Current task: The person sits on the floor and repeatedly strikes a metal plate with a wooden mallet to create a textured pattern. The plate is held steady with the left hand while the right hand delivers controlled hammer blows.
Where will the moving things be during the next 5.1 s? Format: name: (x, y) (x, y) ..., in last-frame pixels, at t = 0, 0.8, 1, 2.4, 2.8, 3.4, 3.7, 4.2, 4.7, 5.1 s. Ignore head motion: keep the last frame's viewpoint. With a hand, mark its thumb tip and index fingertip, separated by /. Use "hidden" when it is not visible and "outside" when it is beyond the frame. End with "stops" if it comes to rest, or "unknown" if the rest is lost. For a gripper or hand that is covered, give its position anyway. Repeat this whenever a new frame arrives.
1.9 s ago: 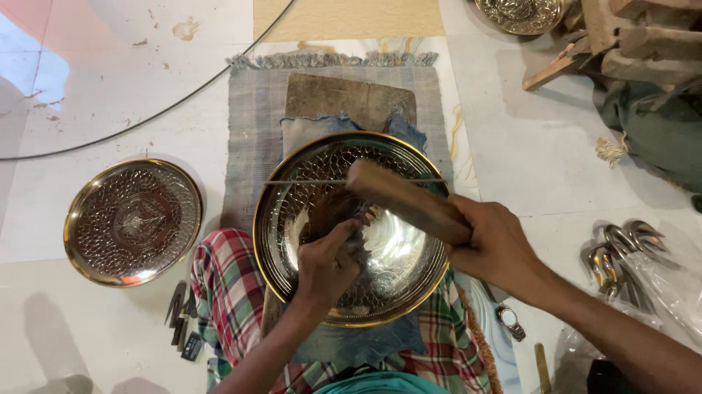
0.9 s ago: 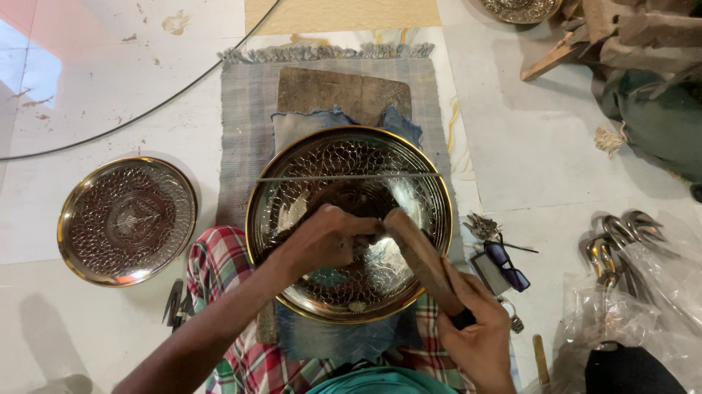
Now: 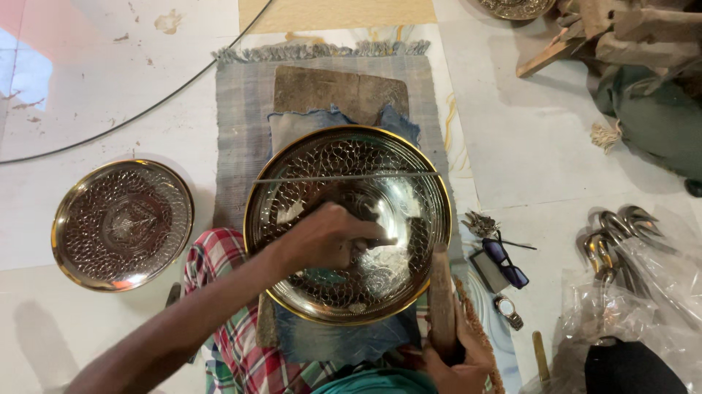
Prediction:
wooden mallet stick: (443, 320) (440, 315) (441, 328) (412, 244) (442, 263) (430, 324) (435, 305) (446, 266) (464, 300) (451, 281)
small metal chisel: (380, 243) (381, 245) (381, 257) (351, 236) (364, 242) (378, 260) (368, 236) (361, 232) (292, 218) (303, 209)
left hand: (351, 244)/(389, 239) (349, 248)/(393, 244) (354, 253)/(393, 255) (335, 248)/(353, 225) (339, 251)/(366, 235) (350, 261)/(389, 259) (344, 247)/(369, 227) (350, 244)/(373, 227) (308, 224)/(298, 207) (306, 222)/(307, 205)
right hand: (426, 339)/(454, 296) (432, 338)/(455, 295) (426, 346)/(451, 308) (435, 276)/(411, 218) (442, 297)/(444, 247) (431, 348)/(442, 305) (425, 334)/(440, 283) (455, 296)/(448, 250) (443, 325)/(458, 289) (437, 315)/(451, 269)

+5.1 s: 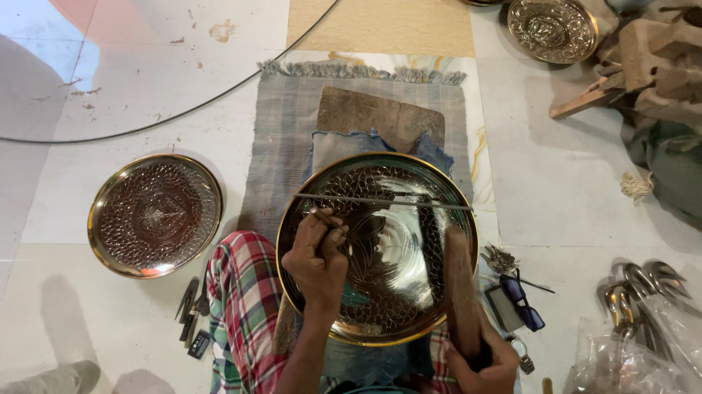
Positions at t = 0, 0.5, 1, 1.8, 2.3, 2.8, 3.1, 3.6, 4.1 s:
wooden mallet stick: (464, 312) (397, 219) (394, 211) (393, 202) (409, 215) (403, 221) (397, 216) (411, 230) (408, 239)
small metal chisel: (328, 221) (337, 237) (345, 239) (345, 228) (344, 243) (345, 243) (349, 239) (352, 250) (357, 258)
left hand: (329, 234)/(333, 218) (324, 243)/(324, 214) (339, 245)/(334, 221) (339, 233)/(344, 218) (343, 236)/(346, 231) (337, 236)/(344, 232) (344, 248)/(351, 228) (346, 251)/(354, 244) (346, 262)/(359, 237)
right hand: (446, 345)/(465, 300) (446, 266)/(393, 201) (441, 242)/(369, 190) (443, 238)/(373, 176) (440, 240)/(369, 185) (449, 249)/(376, 200) (440, 253)/(382, 187) (447, 265)/(391, 199) (454, 280)/(399, 217)

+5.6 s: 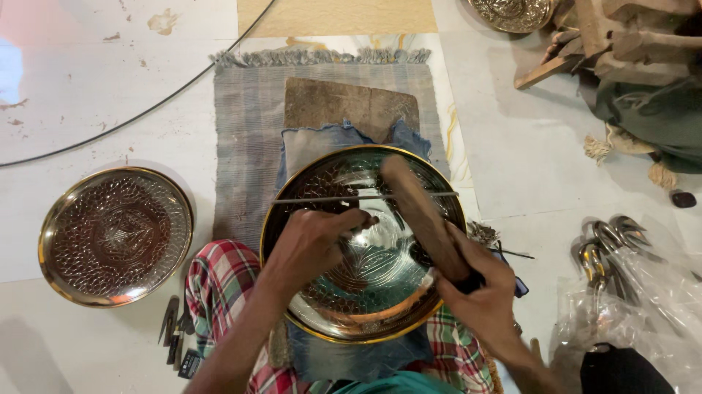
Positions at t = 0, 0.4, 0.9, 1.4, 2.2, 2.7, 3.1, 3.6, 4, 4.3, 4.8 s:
wooden mallet stick: (441, 241) (438, 292) (410, 203) (404, 214) (429, 294) (433, 281) (420, 214) (435, 264) (432, 291) (423, 229) (397, 214)
small metal chisel: (367, 223) (369, 238) (328, 228) (323, 239) (362, 239) (333, 225) (327, 230) (352, 223) (361, 235) (337, 229) (322, 229)
left hand: (336, 234)/(364, 218) (336, 238)/(375, 230) (318, 236)/(326, 215) (315, 241)/(320, 216) (339, 243)/(376, 233) (314, 233)/(330, 211) (316, 231)/(329, 213) (328, 229)/(358, 221) (329, 237)/(369, 228) (315, 232)/(338, 214) (313, 229)/(324, 221)
right hand: (435, 277)/(447, 219) (445, 319)/(463, 280) (458, 248)/(402, 191) (435, 248)/(372, 199) (440, 325)/(449, 284) (436, 318)/(440, 262) (445, 242)/(398, 191) (436, 295)/(444, 242) (437, 319)/(452, 275) (447, 269)/(420, 212) (428, 242)/(386, 179)

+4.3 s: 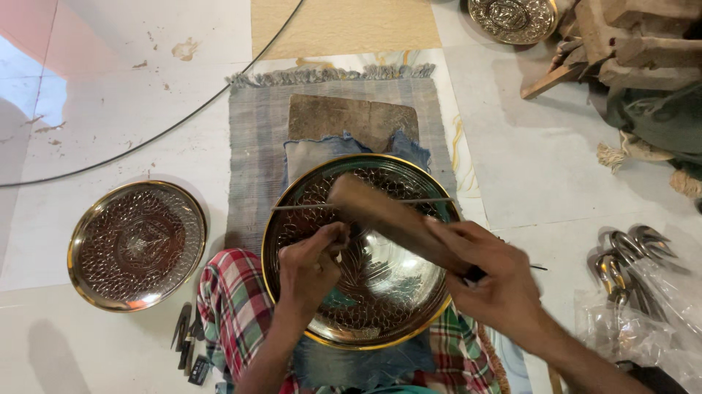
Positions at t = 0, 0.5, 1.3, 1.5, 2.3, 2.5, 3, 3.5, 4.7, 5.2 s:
wooden mallet stick: (426, 238) (396, 221) (431, 253) (443, 289) (414, 225) (419, 226) (441, 256) (455, 272) (432, 250) (444, 326)
small metal chisel: (341, 238) (326, 238) (349, 236) (364, 241) (336, 239) (333, 245) (354, 239) (355, 243) (353, 242) (373, 261)
left hand: (320, 241)/(342, 223) (318, 238)/(328, 230) (329, 241)/(354, 229) (336, 248)/(368, 240) (321, 243)/(336, 225) (321, 249)/(330, 223) (335, 254)/(359, 232) (331, 256)/(358, 232) (332, 251)/(357, 233) (342, 257)/(380, 254)
right hand: (451, 278)/(422, 221) (427, 249)/(384, 188) (445, 289)/(429, 235) (451, 323)/(456, 279) (441, 268)/(411, 211) (450, 254)/(397, 199) (441, 291)/(441, 232) (456, 307)/(450, 251) (451, 287)/(431, 228) (441, 354)/(453, 307)

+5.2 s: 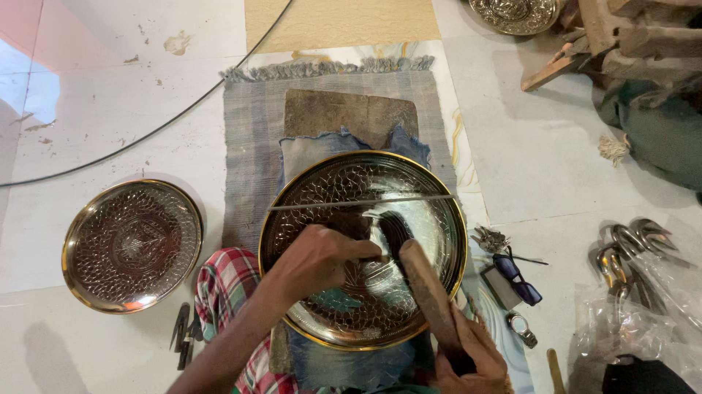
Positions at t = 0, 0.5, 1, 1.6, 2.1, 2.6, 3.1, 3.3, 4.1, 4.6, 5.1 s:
wooden mallet stick: (444, 323) (418, 236) (449, 294) (430, 247) (420, 251) (461, 330) (421, 247) (412, 224) (455, 276) (459, 295) (445, 254)
small metal chisel: (373, 258) (341, 242) (372, 250) (340, 245) (342, 262) (318, 222) (340, 233) (335, 235) (361, 220) (375, 232) (351, 228)
left hand: (341, 254)/(380, 252) (322, 251)/(339, 229) (343, 256)/(376, 243) (329, 248)/(340, 232) (337, 261)/(356, 248) (333, 234)/(328, 216) (326, 240)/(326, 223) (327, 243)/(324, 221) (344, 233)/(363, 212) (346, 240)/(386, 227) (332, 238)/(344, 216)
right hand: (442, 351)/(454, 303) (445, 280)/(412, 223) (448, 314)/(466, 268) (459, 287)/(431, 228) (455, 282)/(415, 236) (451, 352)/(457, 303) (440, 277)/(427, 221) (442, 254)/(396, 200) (443, 310)/(457, 254) (459, 336)/(471, 285) (455, 292)/(448, 232)

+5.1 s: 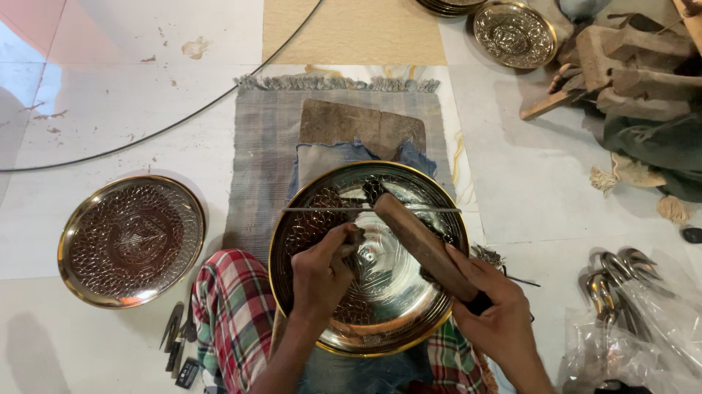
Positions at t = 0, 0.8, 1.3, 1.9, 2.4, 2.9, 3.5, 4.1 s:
wooden mallet stick: (444, 268) (416, 213) (447, 307) (423, 259) (419, 220) (426, 224) (431, 293) (451, 339)
small metal chisel: (354, 236) (351, 235) (374, 242) (344, 248) (340, 258) (342, 259) (365, 234) (384, 253)
left hand: (335, 245)/(348, 224) (335, 243)/(350, 226) (348, 248)/(383, 239) (330, 257)/(332, 236) (336, 265)/(326, 237) (333, 260)/(336, 240) (351, 243)/(375, 228) (358, 251)/(397, 250)
right hand: (452, 305)/(448, 246) (456, 250)/(428, 183) (454, 346)/(455, 291) (444, 289)/(421, 232) (443, 241)/(365, 212) (455, 243)/(376, 220) (419, 330)/(434, 272) (452, 370)/(461, 324)

